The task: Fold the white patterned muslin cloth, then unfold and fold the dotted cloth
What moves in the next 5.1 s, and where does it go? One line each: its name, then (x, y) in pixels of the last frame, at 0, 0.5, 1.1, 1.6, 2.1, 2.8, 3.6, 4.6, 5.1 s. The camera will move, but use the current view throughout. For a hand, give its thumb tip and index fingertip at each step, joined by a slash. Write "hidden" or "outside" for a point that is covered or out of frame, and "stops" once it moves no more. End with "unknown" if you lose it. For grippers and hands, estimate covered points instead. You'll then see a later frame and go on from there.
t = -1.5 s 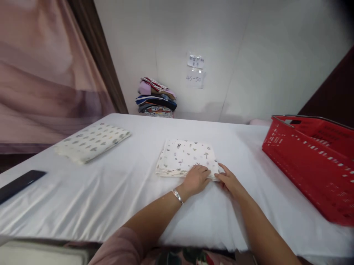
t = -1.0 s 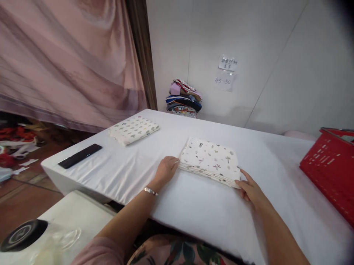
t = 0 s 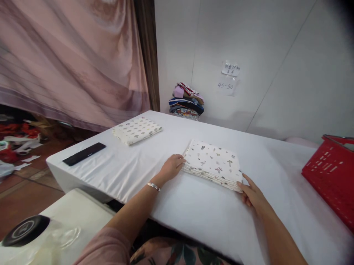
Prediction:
left hand: (183, 164)/(187, 162) (183, 164)/(186, 164) (182, 164)/(183, 167) (185, 162)/(183, 167) (181, 164)/(183, 166) (198, 166)/(201, 159) (198, 175)/(201, 163) (204, 153)/(202, 146) (201, 153)/(200, 146)
right hand: (238, 181)/(243, 175) (238, 182)/(242, 175) (237, 182)/(241, 176) (238, 183)/(241, 176) (237, 183)/(240, 176) (238, 183)/(240, 175) (233, 176)/(235, 165) (218, 164)/(222, 158) (216, 152)/(223, 146)

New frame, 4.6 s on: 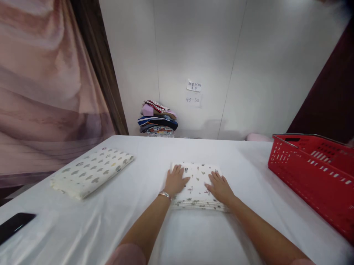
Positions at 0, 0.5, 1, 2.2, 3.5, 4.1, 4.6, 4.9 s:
left hand: (190, 177)/(187, 169) (187, 177)/(184, 169) (192, 175)/(187, 167) (191, 172)/(186, 163) (190, 172)/(186, 163) (190, 172)/(186, 163) (191, 172)/(187, 164) (185, 171)/(182, 164)
right hand: (206, 185)/(209, 176) (202, 172)/(206, 162) (203, 174)/(206, 166) (207, 169)/(210, 161) (220, 168)/(215, 167) (220, 165)/(214, 163) (200, 173)/(202, 165) (200, 173)/(202, 165)

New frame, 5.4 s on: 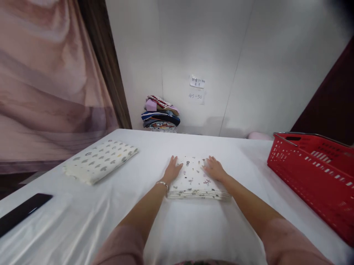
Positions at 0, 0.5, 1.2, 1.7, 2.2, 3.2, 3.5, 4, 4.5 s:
white patterned muslin cloth: (195, 177) (200, 179) (211, 179) (212, 177) (212, 178) (210, 177) (214, 177) (210, 175) (208, 176)
left hand: (181, 166)/(178, 159) (177, 182)/(175, 175) (182, 186)/(182, 180) (182, 173)/(183, 168) (182, 171)/(185, 168) (180, 171)/(182, 166) (192, 176)/(194, 169) (206, 196)/(208, 187) (207, 201)/(210, 192)

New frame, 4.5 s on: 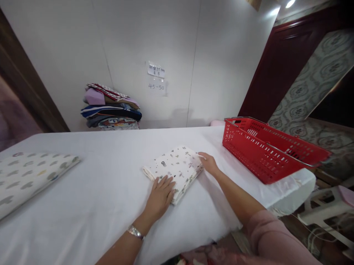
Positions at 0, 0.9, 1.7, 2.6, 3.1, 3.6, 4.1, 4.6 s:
left hand: (174, 193)/(177, 184) (179, 199)/(182, 188) (179, 199)/(182, 188) (179, 199)/(182, 189) (179, 198)/(182, 191) (180, 200)/(184, 194) (184, 208)/(185, 193) (169, 190)/(171, 183)
right hand: (200, 159)/(196, 156) (208, 162)/(203, 160) (207, 162)/(203, 161) (204, 163)/(200, 163) (207, 163)/(203, 163) (190, 166)/(187, 161) (180, 161)/(179, 155) (181, 162)/(181, 157)

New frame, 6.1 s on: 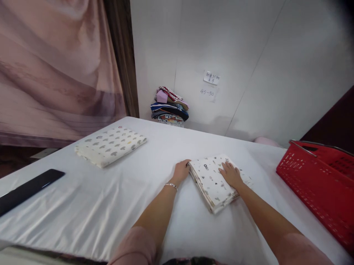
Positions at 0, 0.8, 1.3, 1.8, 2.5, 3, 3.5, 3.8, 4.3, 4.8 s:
white patterned muslin cloth: (218, 180) (215, 179) (215, 182) (215, 179) (218, 175) (226, 174) stops
left hand: (188, 167)/(192, 162) (192, 164)/(197, 157) (201, 173)/(203, 167) (201, 171)/(202, 165) (198, 170)/(196, 165) (202, 179)/(206, 175) (202, 178)/(206, 176) (203, 178)/(207, 177) (203, 179)/(206, 177) (215, 192)/(217, 181)
right hand: (221, 170)/(222, 164) (219, 169)/(221, 163) (218, 159)/(222, 153) (228, 165)/(230, 159) (234, 166)/(232, 161) (221, 197)/(221, 197) (227, 195)/(223, 199) (225, 197)/(223, 200) (224, 206)/(218, 199) (237, 206)/(231, 197)

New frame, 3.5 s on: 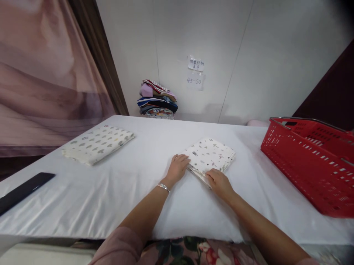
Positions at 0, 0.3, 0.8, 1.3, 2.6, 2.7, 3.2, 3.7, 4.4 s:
white patterned muslin cloth: (208, 158) (208, 157) (207, 157) (207, 157) (199, 155) stops
left hand: (187, 163)/(191, 161) (188, 164)/(192, 162) (188, 164)/(191, 162) (198, 174)/(201, 164) (181, 172)/(185, 165) (186, 170)/(187, 165) (188, 166)/(189, 167) (188, 168)/(190, 167) (192, 170)/(194, 164)
right hand: (208, 174)/(206, 178) (207, 177)/(206, 180) (207, 184)/(202, 180) (217, 182)/(211, 176) (229, 169)/(226, 164) (226, 169)/(223, 165) (224, 168)/(220, 170) (224, 172)/(219, 169) (219, 173)/(214, 169)

